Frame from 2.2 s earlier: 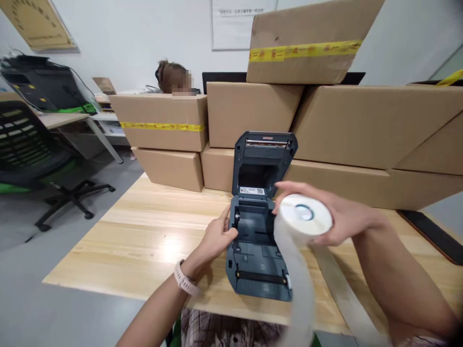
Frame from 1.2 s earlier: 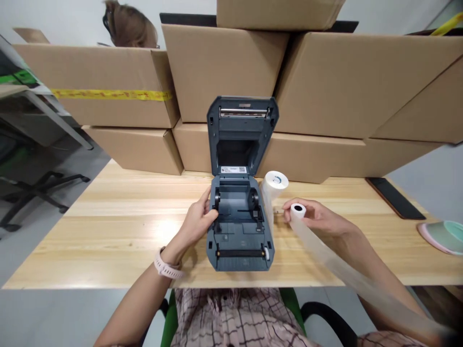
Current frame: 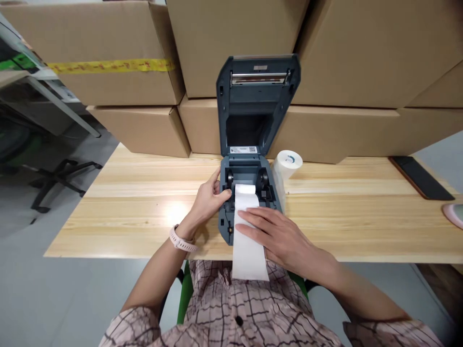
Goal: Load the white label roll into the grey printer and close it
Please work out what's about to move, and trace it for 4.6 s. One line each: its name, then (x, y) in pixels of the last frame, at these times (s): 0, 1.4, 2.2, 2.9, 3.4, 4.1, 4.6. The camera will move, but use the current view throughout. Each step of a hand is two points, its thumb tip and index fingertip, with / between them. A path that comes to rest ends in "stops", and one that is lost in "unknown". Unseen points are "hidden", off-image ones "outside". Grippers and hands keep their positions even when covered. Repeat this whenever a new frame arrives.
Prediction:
grey label printer: (250, 173) (251, 172) (251, 195) (256, 201) (254, 198) (254, 181) (251, 172)
left hand: (229, 191)/(225, 166) (224, 174)/(227, 166) (242, 219)/(219, 178) (239, 261)/(249, 253) (242, 268)/(248, 263) (233, 181)/(224, 162) (236, 189)/(216, 159)
right hand: (258, 242)/(238, 228) (325, 210)/(310, 162) (273, 233)/(259, 214) (281, 239)/(260, 215) (250, 238)/(251, 214) (273, 140)/(264, 82) (251, 176)/(244, 179)

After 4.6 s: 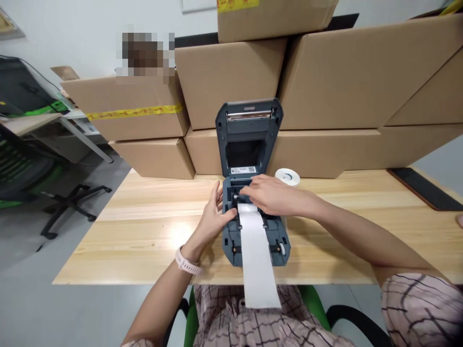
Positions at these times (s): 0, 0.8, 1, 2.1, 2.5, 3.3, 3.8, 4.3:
large white label roll: (287, 179) (287, 179) (287, 179) (246, 200) stops
small white paper roll: (247, 206) (332, 203) (318, 203) hidden hidden (319, 204) stops
left hand: (238, 209)/(218, 180) (232, 209)/(212, 178) (231, 208)/(212, 178) (230, 211)/(215, 179) (230, 211)/(216, 178) (231, 210)/(218, 180) (269, 264)/(272, 227) (284, 315)/(296, 271)
right hand: (252, 195)/(245, 198) (332, 207)/(321, 200) (320, 210)/(307, 198) (249, 216)/(243, 196) (246, 224)/(236, 203) (266, 284)/(247, 247) (296, 124)/(294, 94) (271, 95)/(250, 98)

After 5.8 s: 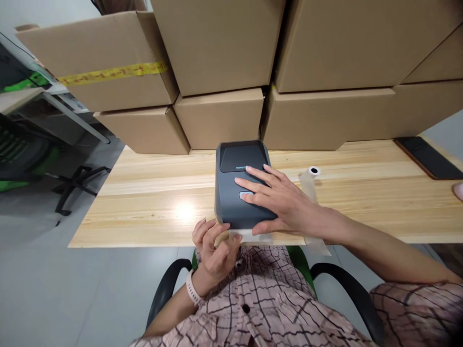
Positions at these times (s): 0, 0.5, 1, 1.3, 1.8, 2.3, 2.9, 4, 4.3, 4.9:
grey label printer: (244, 185) (244, 190) (247, 182) (244, 164) (248, 163) (249, 164) (246, 168) (247, 160) stops
large white label roll: (241, 174) (241, 174) (241, 174) (241, 174) (241, 174) (245, 174) (286, 157) stops
small white paper roll: (313, 173) (313, 173) (313, 173) (313, 173) (313, 173) (313, 173) (313, 173) (253, 177) (238, 178) (239, 178)
left hand: (234, 239)/(238, 242) (221, 211)/(215, 183) (226, 217)/(218, 178) (212, 158)/(209, 145) (224, 183)/(219, 162) (222, 185)/(222, 161) (222, 185)/(222, 161) (222, 184)/(222, 161) (224, 183)/(223, 161) (231, 179)/(222, 160)
right hand: (250, 235)/(238, 202) (270, 227)/(273, 175) (273, 233)/(276, 164) (258, 135)/(283, 67) (232, 147)/(226, 97) (249, 188)/(221, 150) (293, 159)/(287, 134) unknown

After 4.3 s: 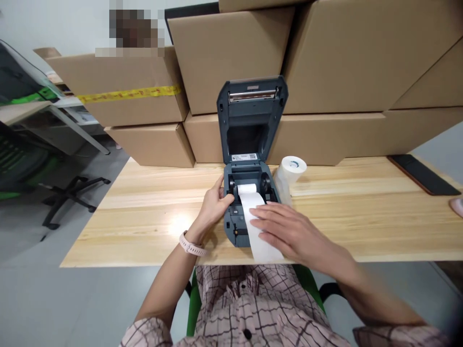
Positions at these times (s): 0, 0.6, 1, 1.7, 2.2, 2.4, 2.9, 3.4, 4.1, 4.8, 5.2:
grey label printer: (250, 172) (251, 169) (251, 168) (254, 173) (258, 203) (257, 202) (256, 209) (260, 212) (252, 177) stops
small white paper roll: (247, 191) (247, 191) (247, 191) (249, 192) (249, 192) (249, 192) (249, 192) (249, 192) (249, 192) (267, 186) (315, 185)
left hand: (232, 196)/(230, 174) (240, 192)/(229, 173) (240, 193)/(229, 173) (212, 194)/(203, 179) (244, 230)/(256, 205) (242, 227)/(253, 208) (271, 258)/(268, 276) (221, 246)/(232, 256) (240, 192)/(224, 167) (230, 195)/(222, 168) (229, 194)/(223, 167)
right hand: (261, 232)/(251, 223) (258, 251)/(247, 227) (259, 264)/(245, 235) (302, 70)/(262, 91) (281, 224)/(258, 208) (281, 223)/(259, 207) (277, 227)/(260, 211) (286, 250)/(273, 203) (261, 155)/(250, 155) (273, 202)/(254, 194) (311, 194)/(307, 186)

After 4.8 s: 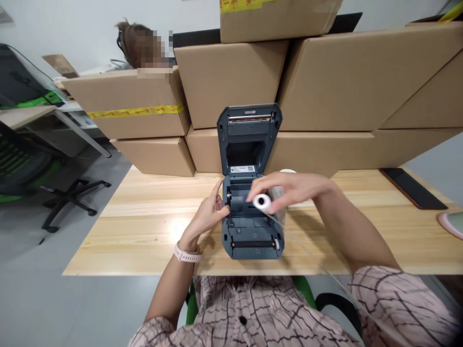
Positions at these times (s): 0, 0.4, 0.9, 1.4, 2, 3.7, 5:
grey label printer: (250, 188) (247, 188) (247, 187) (247, 181) (250, 181) (252, 188) (252, 215)
large white label roll: (287, 173) (287, 173) (283, 182) (247, 197) stops
small white paper roll: (263, 202) (308, 200) stops
left hand: (228, 207)/(221, 179) (228, 206)/(222, 179) (227, 206)/(220, 178) (228, 206)/(219, 178) (229, 207)/(223, 180) (208, 231)/(199, 206) (244, 269)/(251, 269)
right hand: (268, 217)/(251, 209) (305, 207)/(302, 200) (288, 192)/(279, 174) (251, 213)/(242, 193) (242, 220)/(232, 204) (309, 119)/(267, 123) (270, 235)/(252, 221)

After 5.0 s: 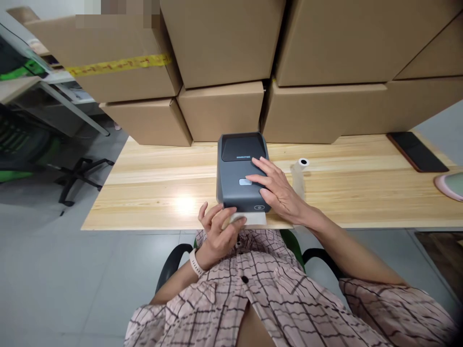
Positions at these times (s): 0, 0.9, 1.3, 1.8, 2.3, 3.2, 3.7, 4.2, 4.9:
grey label printer: (243, 173) (243, 173) (244, 169) (242, 146) (244, 145) (244, 153) (243, 151) (245, 148) (243, 146)
large white label roll: (240, 163) (240, 163) (240, 163) (240, 163) (240, 164) (279, 146) stops
small white paper roll: (302, 165) (302, 165) (302, 165) (302, 165) (302, 165) (302, 165) (307, 154) (236, 170) (236, 166)
left hand: (236, 222)/(243, 222) (220, 206)/(213, 180) (211, 196)/(212, 171) (225, 162)/(215, 142) (223, 174)/(222, 154) (221, 174)/(224, 154) (221, 173)/(223, 153) (222, 172)/(222, 153) (228, 169)/(221, 153)
right hand: (260, 190)/(243, 178) (271, 209)/(270, 167) (274, 208)/(270, 156) (258, 79)/(277, 23) (234, 174)/(217, 148) (282, 152)/(277, 122) (301, 165)/(284, 158) (235, 171)/(233, 166) (241, 199)/(232, 193)

